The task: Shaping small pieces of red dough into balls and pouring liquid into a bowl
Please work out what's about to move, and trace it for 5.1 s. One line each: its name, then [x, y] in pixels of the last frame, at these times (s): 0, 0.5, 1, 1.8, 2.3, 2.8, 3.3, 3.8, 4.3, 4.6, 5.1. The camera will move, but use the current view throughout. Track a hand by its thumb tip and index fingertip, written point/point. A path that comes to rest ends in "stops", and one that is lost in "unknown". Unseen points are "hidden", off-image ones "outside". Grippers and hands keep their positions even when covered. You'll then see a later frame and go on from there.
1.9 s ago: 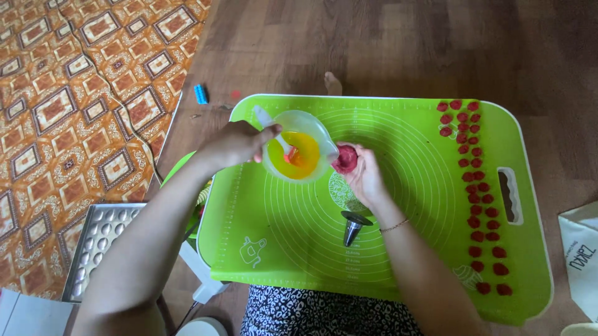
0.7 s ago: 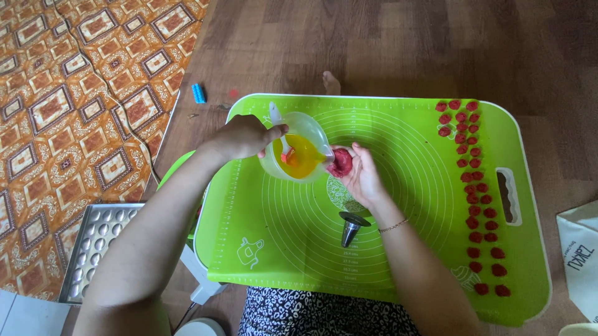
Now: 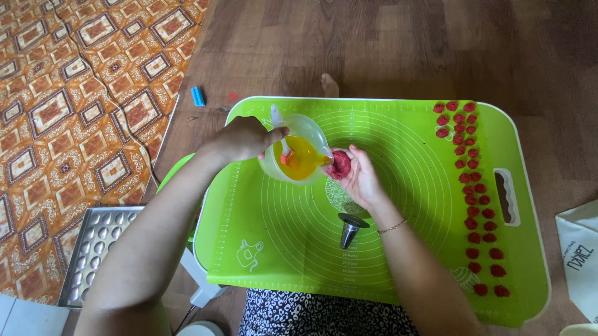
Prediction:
clear plastic measuring jug with yellow liquid and brush: [294, 149] [295, 149] [295, 150] [294, 150] [291, 150] [235, 126] [188, 102] [179, 138] [132, 186] stops
large lump of red dough: [339, 165] [339, 165] [339, 166] [338, 165] [340, 163] [353, 157] [455, 189] [536, 223] [418, 189] [370, 170] [343, 155]
left hand: [293, 129]/[266, 153] [294, 130]/[267, 156] [293, 131]/[268, 155] [294, 129]/[267, 154] [281, 129]/[258, 159] [214, 113]/[209, 145] [173, 105]/[177, 121] [165, 145]/[181, 159] [147, 235]/[131, 232] [108, 225]/[105, 236] [320, 164]/[325, 147]
right hand: [351, 147]/[329, 150] [351, 147]/[329, 150] [351, 147]/[329, 150] [349, 146]/[327, 150] [356, 144]/[331, 148] [369, 148]/[355, 142] [489, 186]/[453, 169] [549, 207]/[532, 196] [437, 194]/[410, 171] [379, 192]/[364, 157] [349, 174]/[338, 139]

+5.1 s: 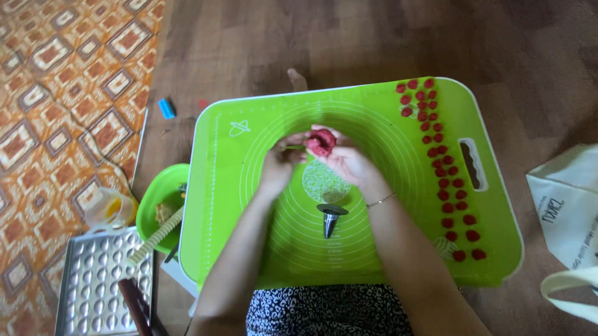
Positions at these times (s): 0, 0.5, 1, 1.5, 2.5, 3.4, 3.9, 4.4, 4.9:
large lump of red dough: [320, 143] [322, 148] [318, 151] [316, 155] [318, 154] [321, 154] [315, 148] [318, 151] [320, 156]
left hand: [299, 154]/[302, 138] [311, 159]/[310, 143] [313, 158]/[308, 143] [316, 160]/[313, 143] [309, 162]/[312, 145] [315, 162]/[316, 148] [307, 159]/[305, 138] [307, 161]/[310, 139] [314, 159]/[311, 144]
right hand: [328, 161]/[315, 128] [325, 168]/[313, 131] [323, 169]/[308, 133] [326, 167]/[311, 137] [322, 159]/[316, 134] [335, 138]/[316, 125] [328, 153]/[318, 134] [333, 149]/[322, 140] [329, 150]/[327, 146]

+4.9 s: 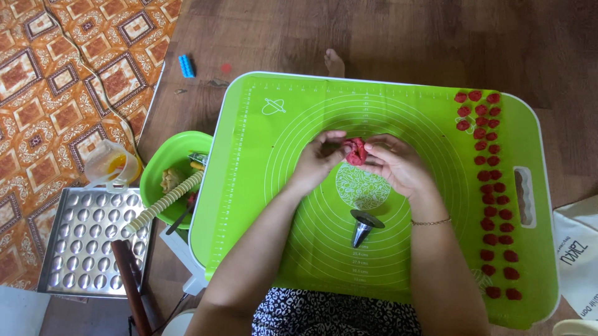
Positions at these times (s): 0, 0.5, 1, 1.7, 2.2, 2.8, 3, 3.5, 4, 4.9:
large lump of red dough: [355, 151] [354, 155] [353, 158] [359, 149] [355, 138] [352, 141] stops
left hand: [348, 154]/[345, 136] [351, 150]/[345, 143] [344, 154]/[343, 147] [354, 158]/[350, 140] [350, 157]/[341, 129] [349, 155]/[342, 133] [348, 157]/[344, 137] [344, 154]/[343, 139] [342, 159]/[343, 142] [343, 158]/[335, 122]
right hand: [368, 148]/[364, 141] [365, 153]/[360, 147] [365, 154]/[364, 147] [372, 153]/[372, 143] [361, 155]/[362, 130] [360, 156]/[364, 139] [362, 156]/[363, 142] [360, 164]/[358, 143] [357, 154]/[361, 142] [357, 156]/[360, 140]

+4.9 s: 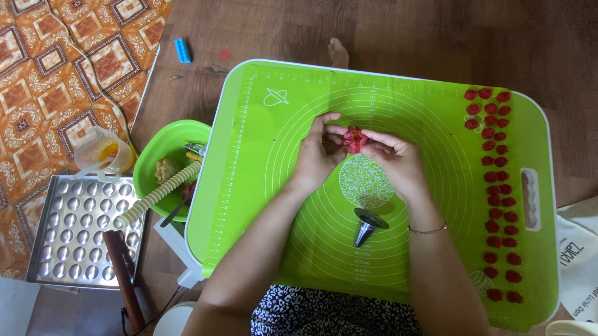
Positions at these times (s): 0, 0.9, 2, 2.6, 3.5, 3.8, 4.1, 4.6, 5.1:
large lump of red dough: [354, 140] [362, 141] [360, 141] [368, 138] stops
left hand: [347, 153]/[339, 115] [352, 153]/[349, 122] [339, 145]/[342, 121] [326, 148]/[339, 148] [207, 138]/[192, 124] [193, 158]/[177, 142] [247, 129]/[265, 112] [219, 140]/[247, 110] [212, 112]/[209, 103]
right hand: [361, 152]/[365, 135] [364, 150]/[374, 127] [368, 148]/[369, 124] [379, 143]/[382, 123] [375, 143]/[380, 127] stops

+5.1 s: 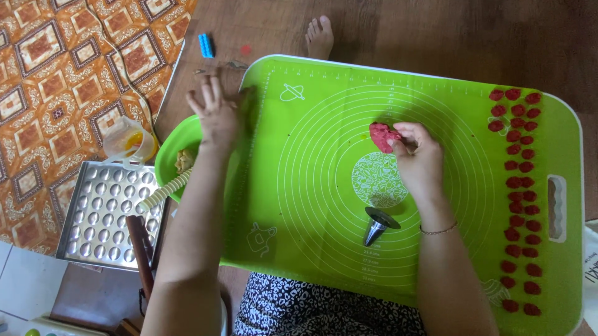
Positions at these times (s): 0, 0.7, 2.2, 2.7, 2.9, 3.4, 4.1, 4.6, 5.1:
left hand: [233, 106]/[231, 97] [237, 97]/[239, 91] [196, 119]/[206, 116] [187, 94]/[198, 90] [186, 86]/[198, 79] [252, 85]/[246, 91] [233, 61]/[232, 74] [236, 67]/[239, 84] [208, 71]/[213, 77]
right hand: [394, 143]/[396, 128] [393, 144]/[396, 129] [382, 145]/[390, 130] [385, 144]/[395, 131] [388, 147]/[396, 138] stops

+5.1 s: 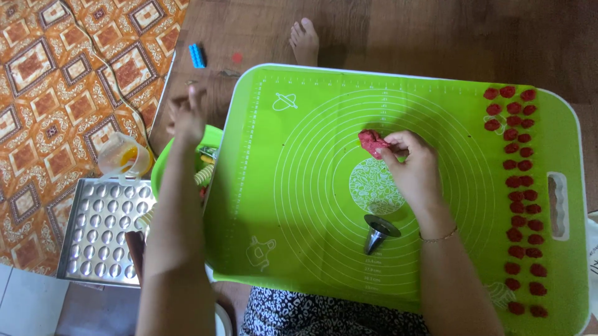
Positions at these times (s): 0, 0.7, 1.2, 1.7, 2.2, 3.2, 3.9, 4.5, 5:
large lump of red dough: [372, 143] [372, 141] [368, 144] [369, 147] [387, 146] [383, 147] [371, 152] stops
left hand: [195, 84]/[202, 89] [129, 298]/[133, 280] [341, 150]/[338, 130] [367, 155]/[367, 137] [378, 154]/[388, 141] [376, 159]/[384, 150] [368, 159]/[385, 143] [369, 162]/[373, 143] [366, 153]/[384, 146]
right hand: [381, 152]/[386, 142] [380, 153]/[379, 145] [373, 157]/[395, 147] [366, 162]/[374, 145] [390, 151]/[388, 141] [388, 156]/[387, 136] [364, 167]/[377, 140] [381, 155]/[375, 146] [379, 162]/[378, 141]

